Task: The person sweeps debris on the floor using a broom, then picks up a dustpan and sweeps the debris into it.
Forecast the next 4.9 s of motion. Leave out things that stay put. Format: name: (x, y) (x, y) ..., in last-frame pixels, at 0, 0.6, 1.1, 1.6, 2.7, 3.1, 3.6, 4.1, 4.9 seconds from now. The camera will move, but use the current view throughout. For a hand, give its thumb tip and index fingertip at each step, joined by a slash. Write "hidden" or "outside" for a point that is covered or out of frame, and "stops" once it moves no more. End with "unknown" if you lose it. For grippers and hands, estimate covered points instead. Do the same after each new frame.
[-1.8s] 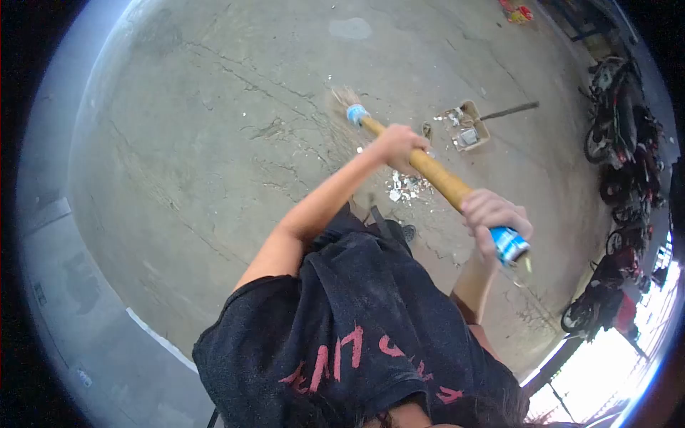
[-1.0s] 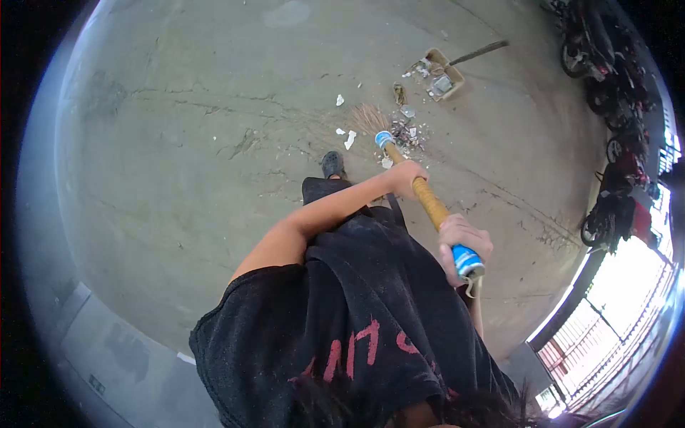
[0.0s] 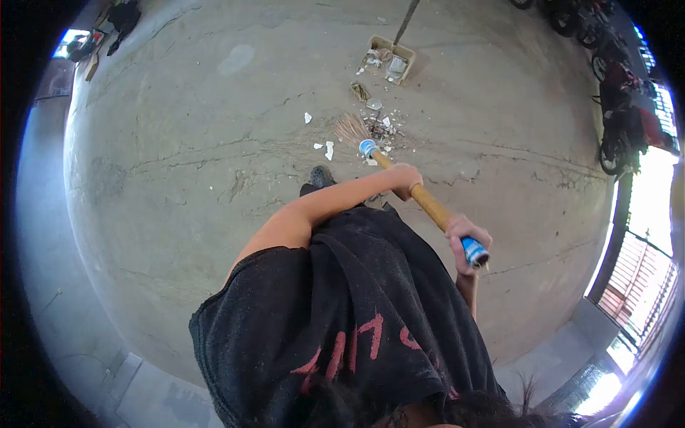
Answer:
straw broom with wooden handle: (401, 180) (400, 151) (378, 144) (234, 47) (127, 29) (148, 30) (155, 27) (154, 30) (204, 55)
pile of white debris scraps: (382, 127) (383, 136) (355, 128) (379, 136) stops
left hand: (407, 196)/(409, 192) (402, 164)/(408, 158) (391, 161)/(395, 143) (194, 198)/(195, 200) (151, 32)/(142, 29) (173, 41)/(173, 37) (183, 49)/(188, 45) (174, 51)/(179, 45) (232, 91)/(240, 84)
right hand: (453, 239)/(456, 240) (435, 197)/(436, 199) (441, 179)/(440, 184) outside (115, 20)/(115, 17) (133, 14)/(133, 14) (111, 21)/(112, 21) (124, 32)/(125, 31) (128, 77)/(125, 74)

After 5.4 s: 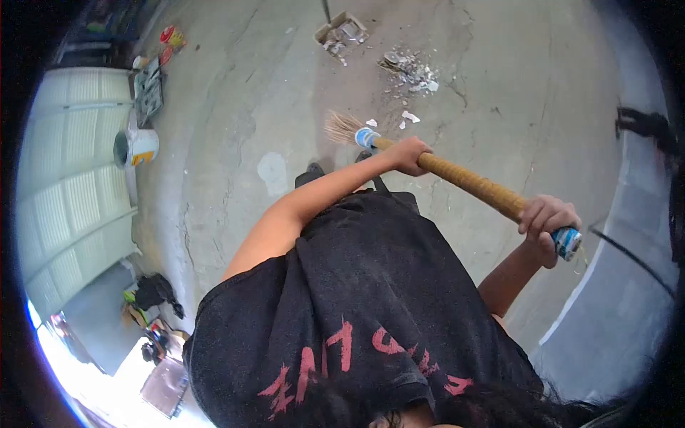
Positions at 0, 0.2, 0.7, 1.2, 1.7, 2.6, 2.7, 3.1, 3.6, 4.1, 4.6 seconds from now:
straw broom with wooden handle: (417, 158) (464, 186) (451, 140) (458, 104) (421, 56) (402, 141) (408, 151) (421, 155) (426, 144) (420, 104) (391, 109)
left hand: (425, 170)/(425, 161) (463, 205)/(464, 197) (433, 160)/(437, 154) (446, 147)/(450, 141) (420, 94)/(422, 88) (408, 212)/(425, 217) (395, 212)/(410, 220) (401, 172)/(416, 184) (299, 20)/(300, 16) outside outside
right hand: (541, 234)/(547, 234) (563, 261)/(570, 263) (478, 188)/(492, 197) (555, 139)/(566, 151) (463, 55)/(478, 68) (400, 125)/(414, 128) (393, 143)/(406, 149) (408, 157)/(412, 162) (413, 150)/(418, 155) (412, 106)/(413, 112) (382, 108)/(381, 114)

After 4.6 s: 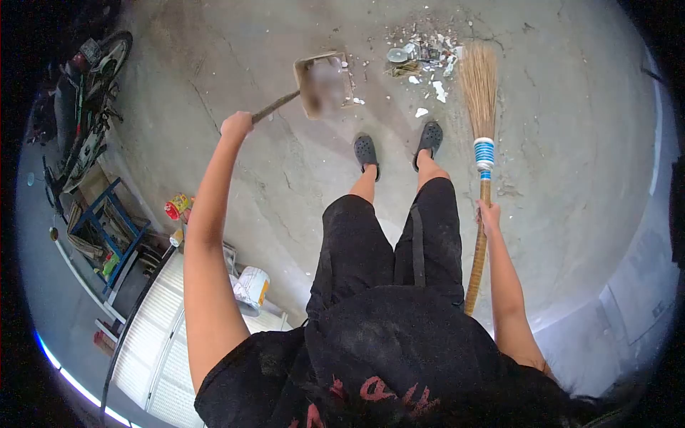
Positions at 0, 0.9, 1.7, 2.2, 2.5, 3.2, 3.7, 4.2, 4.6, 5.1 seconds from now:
straw broom with wooden handle: (485, 193) (426, 133) (416, 200) (399, 162) (375, 155) (415, 190) (377, 137) (281, 105) (352, 147) (341, 188)
beige long-handled dustpan: (320, 86) (311, 107) (312, 109) (309, 122) (306, 123) (305, 125) (307, 125) (300, 164) (309, 196) (322, 204)
left hand: (248, 127)/(247, 125) (249, 160)/(254, 158) (259, 151)/(265, 154) (252, 177)/(259, 183) (250, 176)/(258, 179) (249, 175)/(258, 178) (247, 185)/(256, 193) (294, 264)/(299, 266) (310, 284)/(314, 284) (321, 290)/(327, 292)
right hand: (476, 199)/(479, 206) (422, 143)/(432, 143) (415, 214)/(422, 219) (396, 175)/(405, 172) (377, 165)/(384, 161) (415, 204)/(425, 206) (380, 155)/(389, 146) (293, 116)/(287, 105) (365, 152)/(344, 138) (361, 195)/(335, 182)

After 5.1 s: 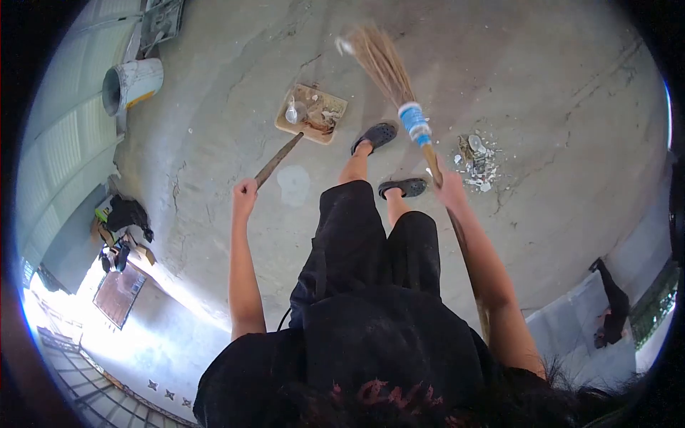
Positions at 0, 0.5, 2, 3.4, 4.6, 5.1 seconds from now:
straw broom with wooden handle: (431, 160) (419, 146) (392, 132) (398, 135) (428, 172) (440, 150)
beige long-handled dustpan: (310, 116) (301, 117) (286, 145) (270, 132) (280, 127) (262, 82)
left hand: (254, 181)/(255, 190) (256, 172)/(257, 181) (255, 179)/(256, 188) (255, 148)/(256, 164) (287, 191)/(286, 197) (273, 159)/(275, 164)
right hand: (434, 183)/(438, 153) (430, 163)/(424, 139) (404, 153)/(394, 128) (418, 150)/(398, 132) (445, 194)/(431, 169) (446, 181)/(450, 149)

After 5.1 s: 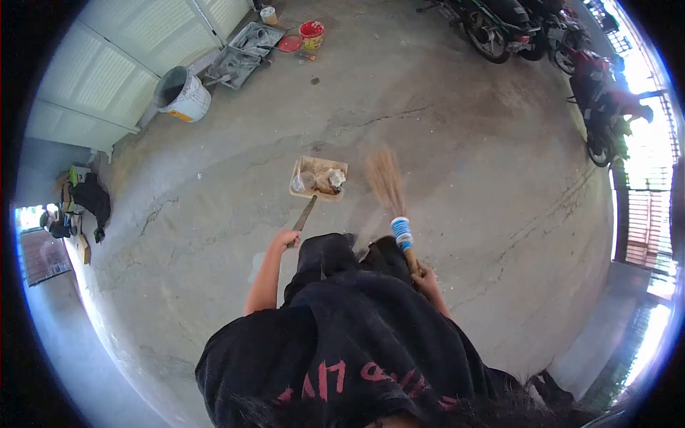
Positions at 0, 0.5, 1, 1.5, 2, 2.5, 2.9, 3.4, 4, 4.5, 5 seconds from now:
straw broom with wooden handle: (411, 259) (436, 210) (438, 189) (377, 230) (347, 246) (396, 313) (432, 322) (430, 303) (426, 282) (444, 302) (438, 284)
beige long-handled dustpan: (318, 180) (328, 143) (336, 95) (393, 92) (453, 152) (476, 230) (482, 249) (482, 250) (492, 251) (491, 247) (493, 243)
left hand: (299, 234)/(299, 238) (303, 193)/(302, 197) (295, 131)/(292, 135) (346, 78)/(342, 76) (431, 113)/(430, 110) (472, 186)/(471, 186) (486, 217)/(485, 216) (492, 227)/(490, 220) (496, 231)/(492, 229) stops
right hand: (412, 278)/(417, 259) (432, 223)/(437, 213) (435, 198)/(441, 191) (360, 235)/(360, 247) (345, 230)/(331, 240) (391, 306)/(385, 309) (426, 317)/(424, 324) (423, 303)/(429, 306) (420, 286)/(427, 285) (437, 306)/(442, 306) (432, 289)/(440, 286)

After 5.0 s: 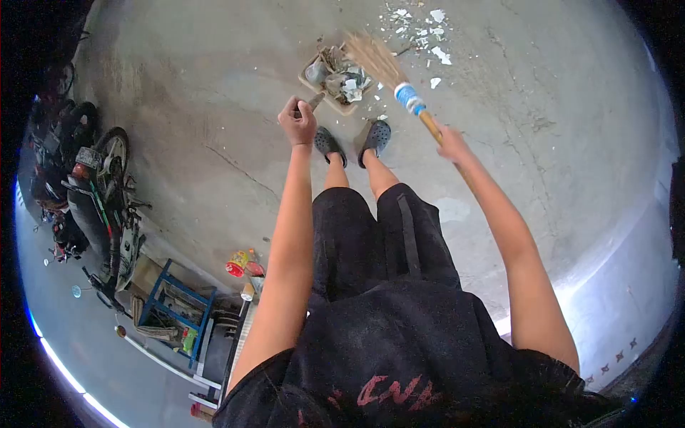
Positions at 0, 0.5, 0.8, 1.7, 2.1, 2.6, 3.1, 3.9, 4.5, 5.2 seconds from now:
straw broom with wooden handle: (431, 126) (442, 190) (449, 157) (428, 187) (427, 139) (426, 135) (408, 86) (410, 196) (423, 182) (402, 232)
beige long-handled dustpan: (333, 82) (321, 91) (320, 98) (304, 106) (302, 110) (280, 129) (270, 132) (265, 134) (270, 143) (280, 136)
left hand: (301, 100)/(305, 111) (295, 106)/(298, 114) (276, 123)/(278, 133) (277, 124)/(279, 131) (275, 140)/(275, 149) (249, 156)/(253, 165) (249, 154)/(253, 161) (249, 162)/(257, 164) (245, 166)/(250, 162) (250, 171)/(253, 171)
right hand: (441, 145)/(433, 119) (450, 216)/(447, 183) (453, 183)/(452, 150) (436, 210)/(432, 177) (436, 167)/(430, 132) (437, 158)/(427, 124) (427, 106)/(406, 76) (421, 219)/(414, 189) (434, 208)/(427, 175) (406, 257)/(407, 226)

